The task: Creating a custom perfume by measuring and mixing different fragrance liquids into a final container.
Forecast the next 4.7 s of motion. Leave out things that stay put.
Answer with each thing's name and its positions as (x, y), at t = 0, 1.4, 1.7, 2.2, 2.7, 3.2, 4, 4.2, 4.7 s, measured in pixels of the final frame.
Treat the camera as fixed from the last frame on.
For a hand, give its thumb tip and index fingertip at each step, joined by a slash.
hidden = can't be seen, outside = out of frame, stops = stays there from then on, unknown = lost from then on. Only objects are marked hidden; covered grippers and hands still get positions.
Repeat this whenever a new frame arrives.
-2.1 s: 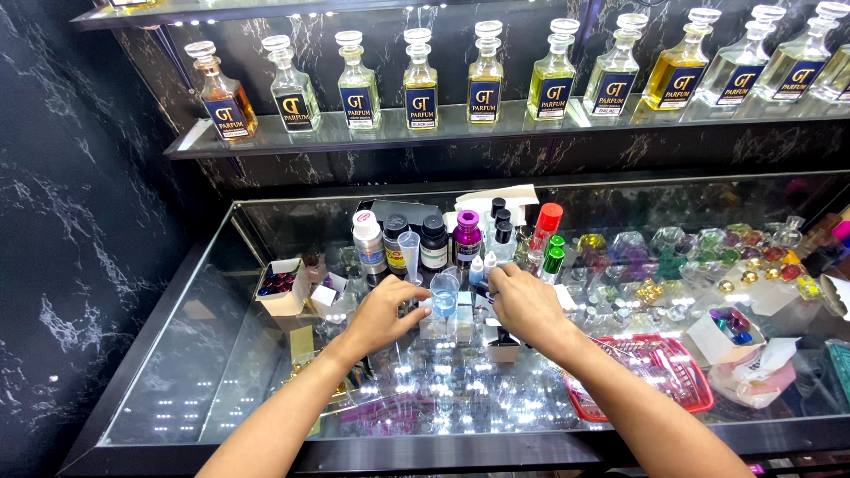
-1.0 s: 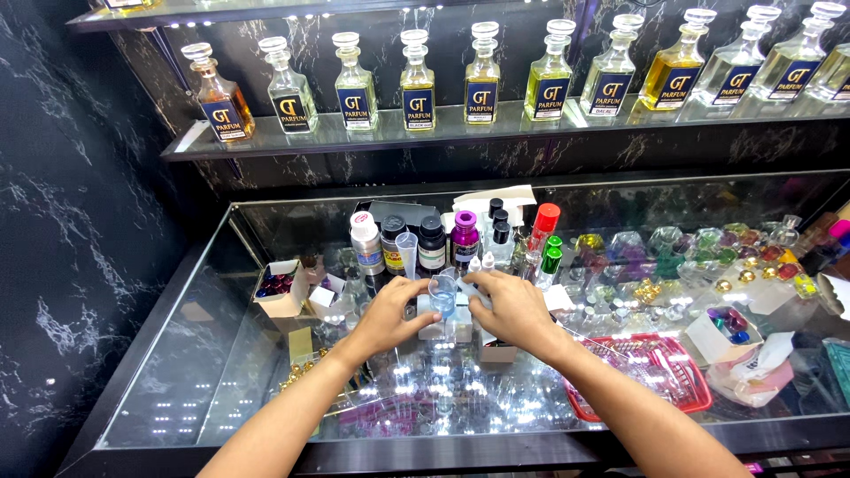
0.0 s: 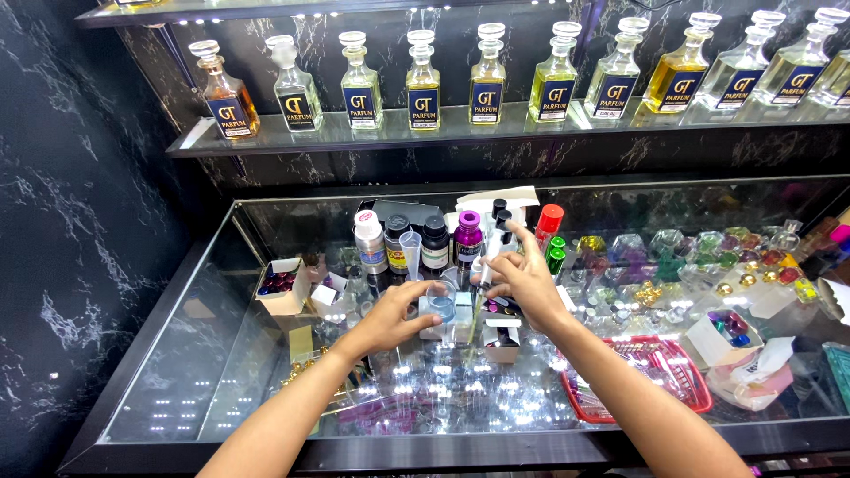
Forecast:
small clear measuring beaker: (441, 301) (438, 301) (436, 301) (437, 300) (444, 297) (459, 283) stops
spray pump with dip tube: (493, 248) (513, 241) (479, 281) hidden hidden hidden hidden hidden hidden
left hand: (442, 323)/(443, 290) (439, 321)/(441, 288) (438, 321)/(440, 287) (440, 321)/(440, 287) (442, 320)/(444, 288) (428, 304)/(432, 300) (429, 308)/(431, 307) stops
right hand: (488, 259)/(505, 227) (514, 241)/(545, 213) (482, 295)/(462, 255) (473, 312)/(470, 300) (436, 314)/(441, 280) (452, 296)/(458, 267) stops

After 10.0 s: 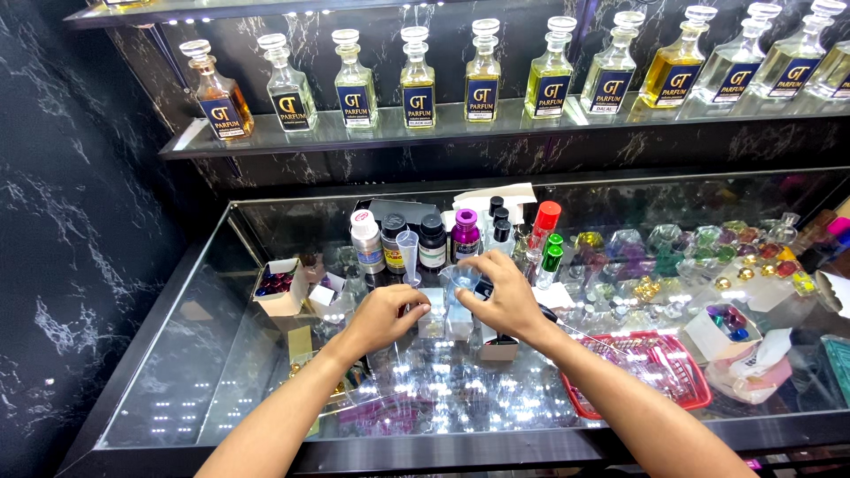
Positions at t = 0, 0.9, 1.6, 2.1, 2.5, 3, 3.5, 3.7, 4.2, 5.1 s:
left hand: (428, 307)/(428, 308) (428, 307)/(428, 308) (427, 307)/(428, 307) (417, 296)/(419, 296) (411, 290)/(405, 276) (414, 290)/(411, 285) (417, 292)/(403, 291) (416, 288)/(402, 284) stops
right hand: (459, 294)/(459, 265) (459, 294)/(458, 264) (458, 295)/(457, 264) (463, 298)/(458, 264) (467, 297)/(462, 264) (463, 296)/(462, 257) (447, 285)/(447, 255) (438, 267)/(442, 238) (430, 250)/(429, 225) (421, 246)/(428, 230)

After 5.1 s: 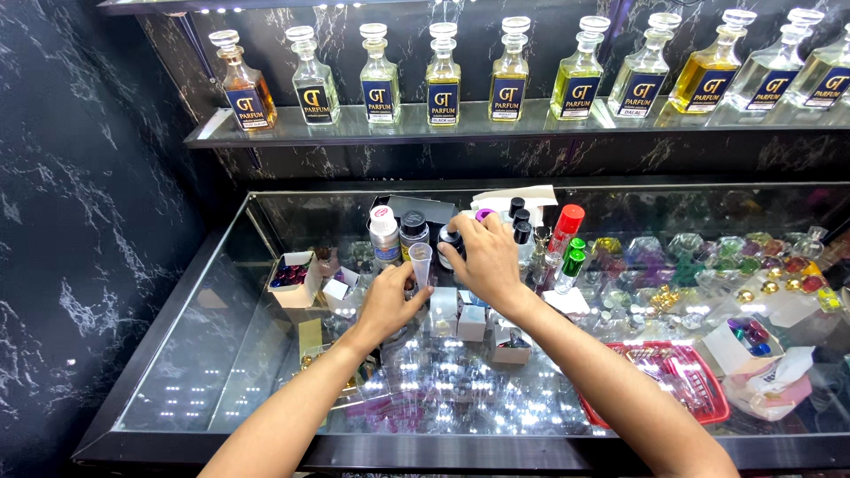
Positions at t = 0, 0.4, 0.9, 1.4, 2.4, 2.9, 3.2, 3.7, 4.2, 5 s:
small clear measuring beaker: hidden hidden hidden (482, 289) (467, 263) stops
tall translucent measuring cylinder: (421, 266) (420, 266) (420, 270) (422, 275) (425, 281) (433, 287) stops
black bottle with white label: (449, 246) (445, 257) (442, 278) (446, 285) (449, 288) (458, 294) stops
left hand: (433, 292)/(417, 283) (433, 295)/(415, 282) (456, 311)/(431, 271) (448, 312)/(434, 263) (451, 315)/(447, 277) (457, 321)/(454, 288) stops
right hand: (442, 245)/(449, 229) (442, 252)/(448, 229) (441, 274)/(442, 249) (483, 305)/(467, 253) (474, 270)/(467, 254) (448, 286)/(457, 262) (449, 286)/(459, 260) (450, 286)/(453, 262) (456, 284)/(444, 262) (457, 286)/(459, 256)

